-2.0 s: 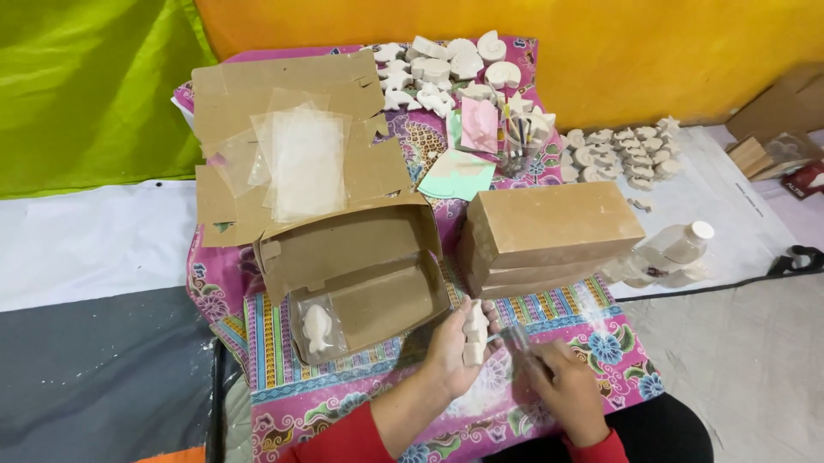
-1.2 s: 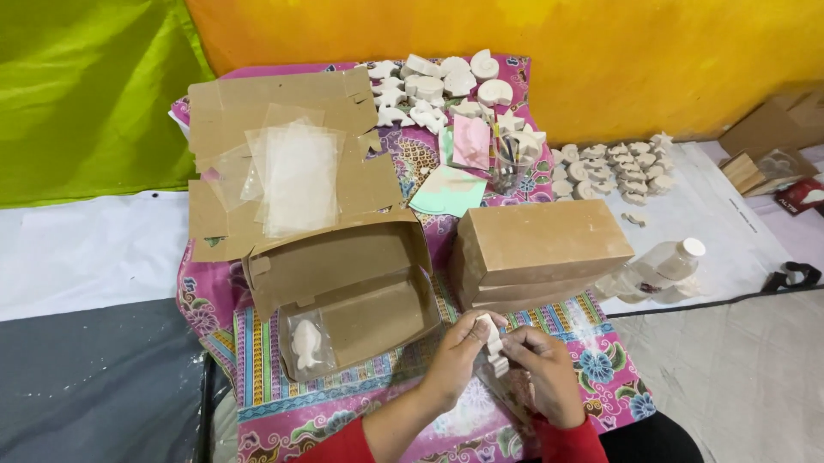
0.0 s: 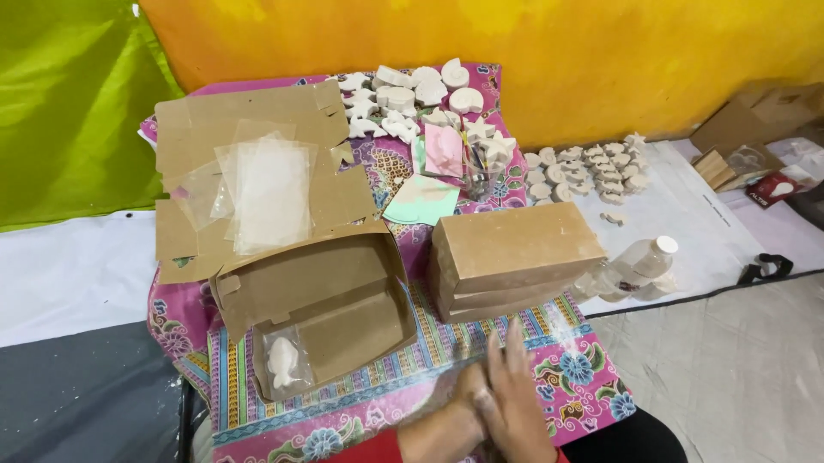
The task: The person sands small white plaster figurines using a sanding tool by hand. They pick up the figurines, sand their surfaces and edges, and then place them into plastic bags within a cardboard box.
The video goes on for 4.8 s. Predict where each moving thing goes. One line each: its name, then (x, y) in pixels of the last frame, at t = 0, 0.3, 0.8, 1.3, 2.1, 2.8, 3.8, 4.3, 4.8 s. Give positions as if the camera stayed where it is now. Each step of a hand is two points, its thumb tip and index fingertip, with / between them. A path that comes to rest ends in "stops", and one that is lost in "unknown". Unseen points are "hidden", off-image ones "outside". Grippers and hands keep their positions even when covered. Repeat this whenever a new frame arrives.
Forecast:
white plaster fish figurine: hidden hidden hidden (520, 397) (496, 386) (493, 384) (477, 377) (496, 397) (484, 386)
left hand: (492, 332)/(523, 337) (514, 351)/(543, 354) (513, 358)/(530, 371) (529, 360)/(536, 375) (496, 339)/(508, 354) (496, 345)/(506, 357) (479, 337)/(487, 346) (503, 359)/(511, 368) (488, 347)/(504, 355)
right hand: (480, 386)/(494, 328) (496, 384)/(516, 325) (504, 356)/(509, 314) (548, 325)/(551, 293) (491, 385)/(512, 366) (513, 355)/(505, 353) (485, 377)/(489, 353) (514, 330)/(498, 351) (507, 338)/(491, 320)

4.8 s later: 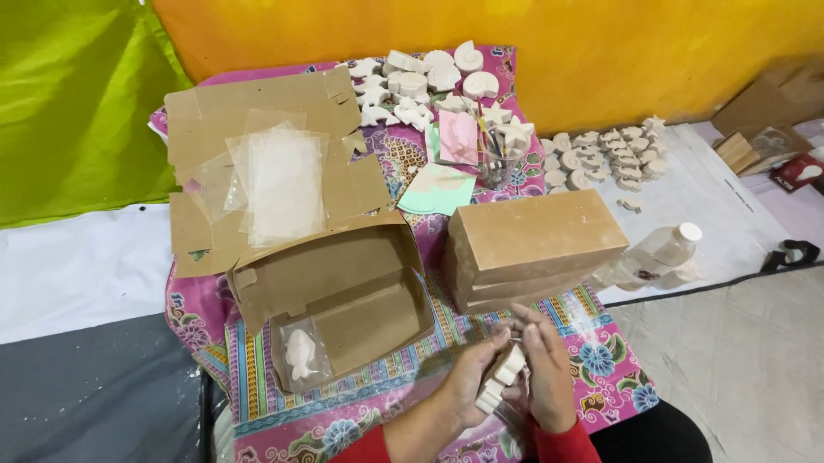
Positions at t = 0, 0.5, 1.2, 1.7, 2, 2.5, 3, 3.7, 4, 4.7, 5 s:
white plaster fish figurine: (503, 376) (495, 375) (497, 353) (497, 360) (491, 350) (488, 366) (488, 372) (485, 360) (490, 362) (495, 357) (522, 343)
left hand: (507, 336)/(523, 345) (518, 347)/(515, 345) (499, 321)/(512, 309) (497, 328)/(506, 308) (485, 318)/(495, 320) (486, 324)/(503, 344) (485, 330)/(498, 336) (477, 320)/(496, 331) (496, 322)/(496, 334) (490, 319)/(487, 317) (524, 345)/(527, 315)
right hand: (528, 328)/(510, 309) (507, 349)/(503, 342) (510, 351)/(514, 310) (497, 351)/(498, 338) (490, 356)/(505, 324) (500, 356)/(498, 341) (493, 361)/(498, 346) (508, 369)/(499, 338) (506, 368)/(501, 344) (521, 407)/(510, 392) (537, 353)/(526, 333)

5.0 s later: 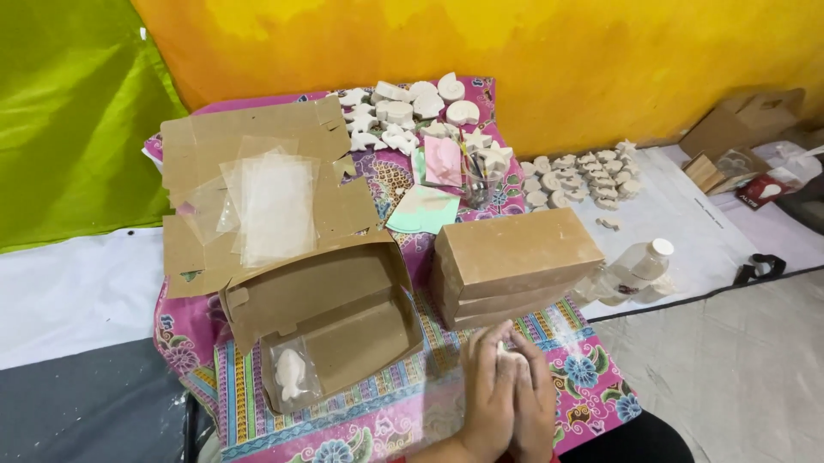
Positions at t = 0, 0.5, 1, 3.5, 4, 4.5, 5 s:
white plaster fish figurine: (506, 355) hidden hidden (278, 138) (342, 268) (478, 352) (483, 387)
clear plastic bag: (277, 208) (277, 208) (277, 208) (275, 199) (318, 319) (401, 454) (411, 441)
left hand: (506, 356)/(509, 327) (501, 346)/(522, 342) (502, 332)/(515, 345) unknown
right hand: (521, 365)/(510, 347) (521, 339)/(525, 301) (514, 390)/(513, 344) (275, 160)/(279, 149) (327, 284)/(330, 276) (452, 394)/(419, 344) (444, 394)/(441, 391)

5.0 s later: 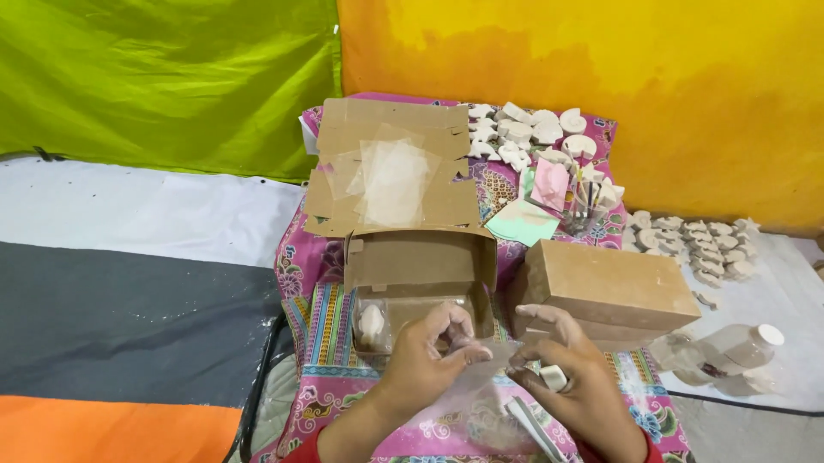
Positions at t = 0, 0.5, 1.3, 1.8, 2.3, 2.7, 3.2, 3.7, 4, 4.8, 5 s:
white plaster fish figurine: (551, 377) (527, 373) (514, 398) (536, 388) (550, 352) (535, 348) (540, 320) (497, 353) (489, 357) (468, 366) (478, 368)
clear plastic bag: (474, 401) (472, 407) (472, 405) (474, 399) (472, 378) (472, 374) (478, 381) (474, 380) (478, 384) (487, 352) (509, 358)
left hand: (491, 351)/(466, 342) (497, 385)/(494, 360) (476, 370)/(459, 355) (417, 355)/(450, 364) (443, 347)/(457, 340) (436, 349)/(432, 364) (448, 352)/(464, 359) (464, 352)/(469, 358) (472, 356)/(492, 346) (484, 336)/(509, 311) (515, 353)/(532, 322)
right hand: (514, 372)/(511, 368) (502, 365)/(505, 362) (499, 381)/(504, 384) (494, 389)/(495, 372) (560, 355)/(540, 318) (534, 350)/(529, 304) (542, 328)/(576, 291) (501, 357)/(505, 342) (490, 358)/(493, 353) (551, 361)/(555, 313) (483, 395)/(499, 333)

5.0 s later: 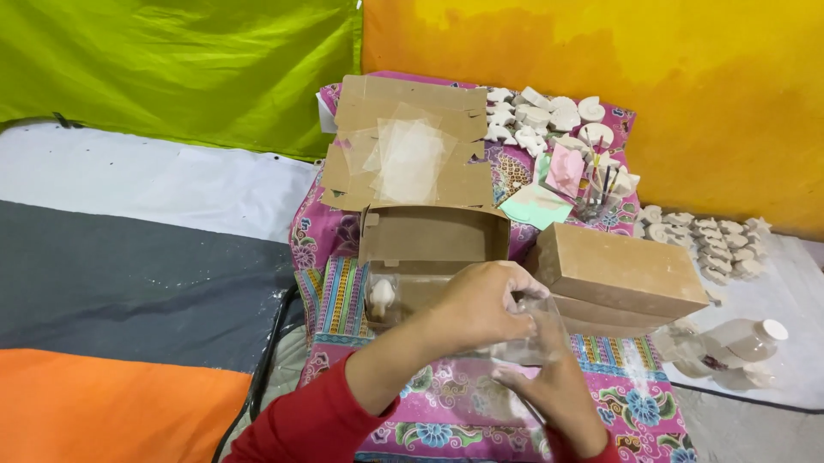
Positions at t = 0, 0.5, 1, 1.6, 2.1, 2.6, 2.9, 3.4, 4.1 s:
white plaster fish figurine: (492, 341) (512, 346) (476, 328) (492, 351) (499, 357) (523, 341) (509, 340) (483, 336) (509, 343)
clear plastic bag: (521, 334) (567, 353) (529, 345) (534, 369) (529, 369) (537, 354) (515, 350) (500, 351) (525, 344)
left hand: (531, 326)/(548, 299) (514, 371)/(479, 283) (485, 347)/(483, 312) (492, 362)/(496, 340) (501, 377)/(505, 342) (488, 362)/(487, 347) (500, 370)/(499, 348) (484, 360)/(486, 337) (500, 380)/(514, 342)
right hand: (493, 370)/(511, 312) (531, 343)/(530, 352) (689, 371)/(644, 341) (540, 383)/(528, 341) (525, 378)/(523, 364) (563, 351)/(551, 344) (543, 353)/(541, 339) (544, 351)/(532, 335) (603, 319)/(555, 319)

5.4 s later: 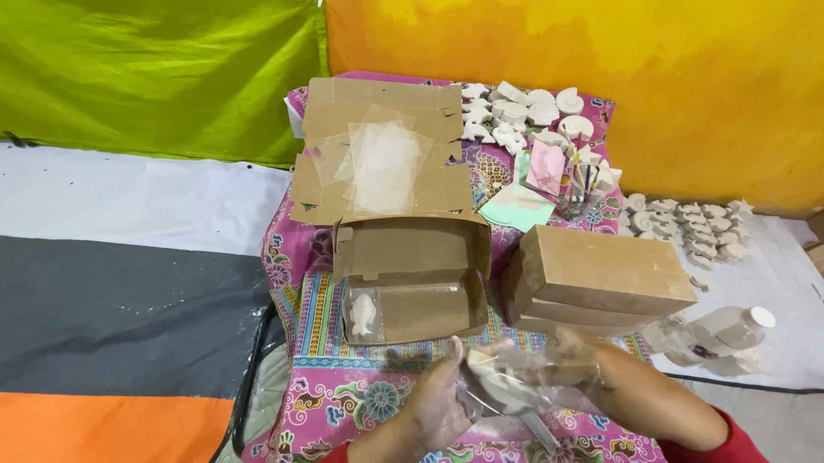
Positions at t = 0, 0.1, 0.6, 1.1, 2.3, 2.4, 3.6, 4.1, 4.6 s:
white plaster fish figurine: (498, 381) (496, 384) (493, 357) (486, 345) (451, 349) (439, 341) (480, 356) (483, 353) (479, 347)
clear plastic bag: (528, 378) (526, 385) (526, 362) (511, 364) (494, 358) (488, 352) (540, 350) (545, 362) (529, 358)
left hand: (458, 343)/(506, 344) (456, 343)/(507, 348) (492, 367)/(491, 342) (505, 374)/(496, 341) (451, 353)/(445, 333) (439, 351)/(429, 325) (474, 349)/(472, 337) (474, 370)/(467, 366) (466, 360)/(459, 361)
right hand: (553, 383)/(519, 382) (547, 382)/(515, 397) (550, 377)/(550, 388) (529, 378)/(518, 370) (546, 396)/(543, 391) (562, 385)/(572, 384) (484, 371)/(491, 345) (491, 366)/(510, 360) (484, 375)/(497, 364)

